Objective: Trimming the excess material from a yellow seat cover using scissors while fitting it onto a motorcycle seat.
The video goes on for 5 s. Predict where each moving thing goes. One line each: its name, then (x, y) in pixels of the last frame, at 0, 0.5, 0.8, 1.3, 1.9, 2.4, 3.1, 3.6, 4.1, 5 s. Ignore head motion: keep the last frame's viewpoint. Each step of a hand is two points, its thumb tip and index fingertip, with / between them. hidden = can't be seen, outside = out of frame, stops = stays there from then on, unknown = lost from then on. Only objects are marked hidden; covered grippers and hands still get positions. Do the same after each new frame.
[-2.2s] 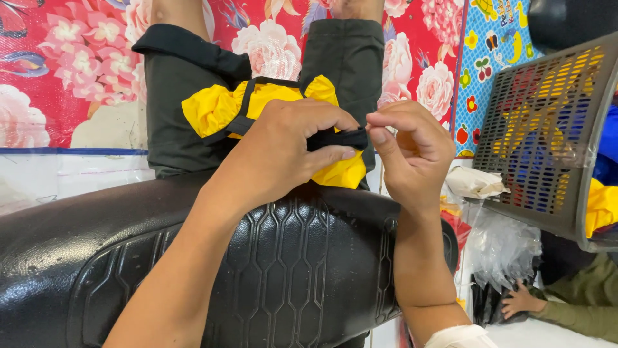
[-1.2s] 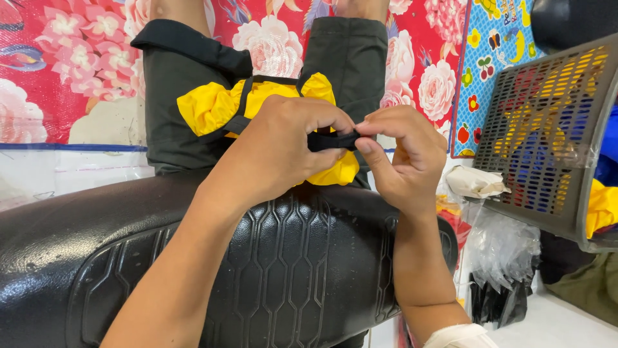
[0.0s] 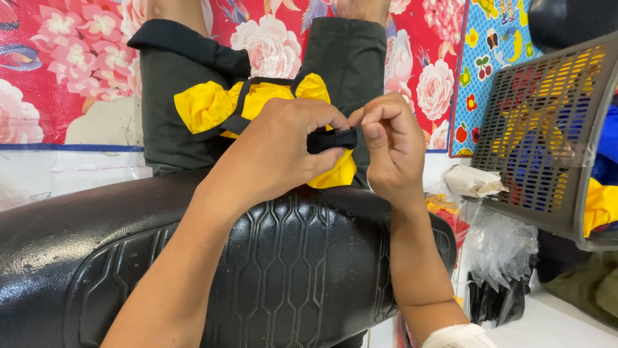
yellow seat cover with black trim: (268, 109) (275, 104) (286, 122) (320, 153) (309, 142) (310, 139) (303, 125) (283, 137) (290, 128) (281, 119)
black-handled scissors: hidden hidden (373, 339) (373, 339) (373, 339) (373, 339) (373, 339) (369, 329) (366, 321) (485, 309)
left hand: (335, 156)/(339, 137) (332, 152)/(341, 125) (330, 152)/(340, 123) (335, 148)/(344, 121) (333, 131)/(338, 100) (330, 132)/(336, 100) (286, 118)/(292, 94) (249, 130)/(254, 106) (288, 116)/(290, 98) (316, 129)/(312, 112)
right hand: (362, 123)/(366, 123) (347, 130)/(354, 127) (358, 130)/(360, 130) (459, 313)/(512, 313) (406, 266)/(435, 261) (387, 245)/(406, 235) (366, 261)/(378, 247) (380, 298)/(387, 290) (363, 323)/(366, 320) (457, 314)/(457, 298)

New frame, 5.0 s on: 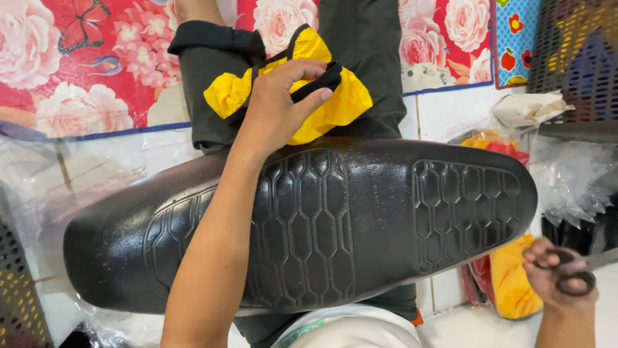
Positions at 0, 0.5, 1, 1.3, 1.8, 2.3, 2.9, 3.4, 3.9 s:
yellow seat cover with black trim: (295, 92) (299, 69) (294, 52) (294, 45) (292, 48) (291, 50) (291, 53) (292, 53) (297, 50)
black-handled scissors: (574, 269) (389, 5) outside outside outside outside outside outside outside
left hand: (327, 94)/(322, 79) (332, 92)/(333, 74) (329, 79)/(329, 62) (332, 86)/(332, 63) (333, 91)/(329, 64) (329, 100)/(331, 63) (327, 103)/(331, 64) (330, 104)/(328, 72) (328, 110)/(331, 78)
right hand: (542, 277)/(542, 260) (363, 110)/(380, 71) (385, 101)/(405, 68) (389, 106)/(399, 72) (385, 108)/(395, 77) (386, 105)/(390, 81) (385, 106)/(390, 87) (381, 101)/(399, 74) (385, 108)/(389, 82)

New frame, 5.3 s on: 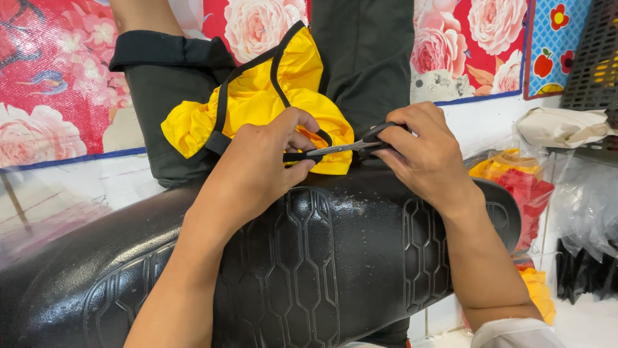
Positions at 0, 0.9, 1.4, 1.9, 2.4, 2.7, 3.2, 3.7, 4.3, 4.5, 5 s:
black-handled scissors: (356, 146) (374, 124) (371, 120) (356, 131) (348, 144) (347, 148) (344, 150) stops
left hand: (306, 171)/(311, 132) (305, 160)/(302, 136) (303, 147)/(300, 128) (308, 149)/(300, 134) (305, 170)/(298, 147) (307, 174)/(299, 155) (302, 176)/(298, 153) (301, 182)/(300, 158) stops
right hand: (378, 150)/(381, 137) (371, 154)/(400, 112) (370, 147)/(404, 114) (366, 151)/(393, 121) (370, 158)/(384, 130) (369, 158)/(384, 132) (367, 164)/(376, 131) (369, 164)/(371, 135) (366, 162)/(373, 136) (365, 161)/(373, 139) (373, 157)/(377, 144)

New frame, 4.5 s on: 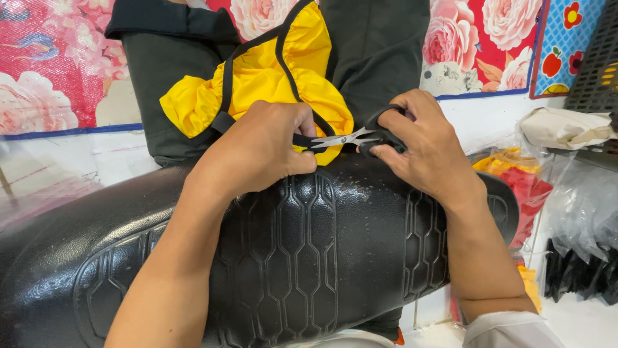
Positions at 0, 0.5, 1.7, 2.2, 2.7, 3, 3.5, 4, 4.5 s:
black-handled scissors: (349, 139) (350, 136) (351, 137) (364, 124) (364, 120) (366, 122) (381, 115) (368, 120) (364, 120)
left hand: (304, 164)/(305, 140) (303, 165)/(304, 141) (302, 165)/(305, 141) (311, 146)/(305, 128) (317, 138)/(313, 122) (317, 141)/(314, 126) (319, 137)/(314, 122) stops
right hand: (371, 147)/(382, 124) (379, 144)/(385, 129) (373, 144)/(383, 127) (371, 147)/(393, 116) (377, 140)/(391, 120) (380, 137)/(396, 121) (380, 131)/(401, 112) (377, 139)/(396, 116) (374, 138)/(391, 122)

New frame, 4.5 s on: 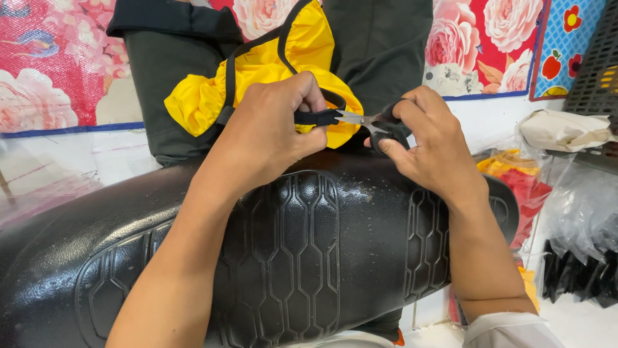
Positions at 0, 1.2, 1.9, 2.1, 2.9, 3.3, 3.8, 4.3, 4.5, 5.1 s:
yellow seat cover with black trim: (270, 75) (270, 78) (266, 79) (265, 80) (267, 80) (271, 82) (284, 102) (284, 109) (283, 105) (278, 92)
black-handled scissors: (367, 120) (366, 121) (365, 125) (360, 128) (365, 125) (398, 98) (439, 56) (427, 83) (427, 90) hidden
left hand: (319, 138)/(315, 120) (320, 144)/(314, 125) (319, 147)/(312, 129) (319, 149)/(312, 129) (315, 147)/(311, 134) (334, 137)/(316, 116) (314, 86)/(310, 104) (300, 81)/(318, 92) (305, 114)/(340, 95) (330, 159)/(342, 127)
right hand: (377, 138)/(394, 123) (374, 134)/(393, 120) (373, 139)/(391, 123) (368, 145)/(386, 128) (386, 136)/(394, 122) (392, 116)/(406, 109) (427, 70)/(442, 83) (426, 89)/(428, 92) (426, 84)/(424, 87) (435, 76)/(435, 59)

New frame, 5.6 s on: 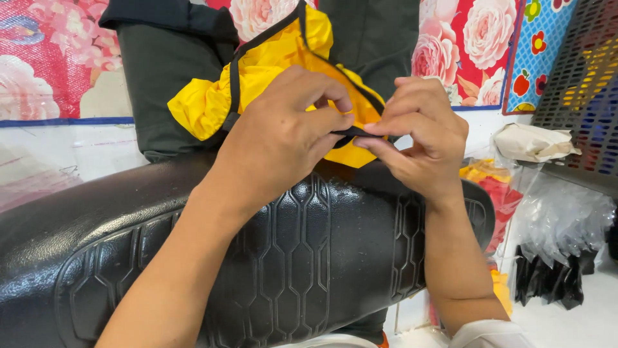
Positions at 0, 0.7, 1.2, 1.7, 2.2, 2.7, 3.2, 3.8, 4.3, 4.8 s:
yellow seat cover with black trim: (280, 77) (297, 88) (302, 104) (298, 113) (294, 113) (284, 114) (270, 106) (256, 101) stops
black-handled scissors: hidden hidden hidden (415, 91) (414, 93) (414, 88) (466, 22) (357, 105) (348, 108) (350, 107)
left hand: (336, 133)/(342, 127) (344, 153)/(364, 107) (351, 150)/(387, 111) (356, 148)/(364, 109) (357, 140)/(350, 110) (351, 146)/(345, 123) (335, 122)/(325, 110) (310, 115)/(300, 100) (301, 118)/(288, 102) (300, 121)/(289, 105)
right hand: (354, 142)/(370, 130) (375, 123)/(383, 128) (406, 114)/(408, 105) (413, 100)/(415, 107) (407, 106)/(411, 102) (415, 93)/(419, 93) (447, 49)/(464, 42) (367, 139)/(392, 98) (363, 136)/(386, 106) (366, 124)/(384, 105)

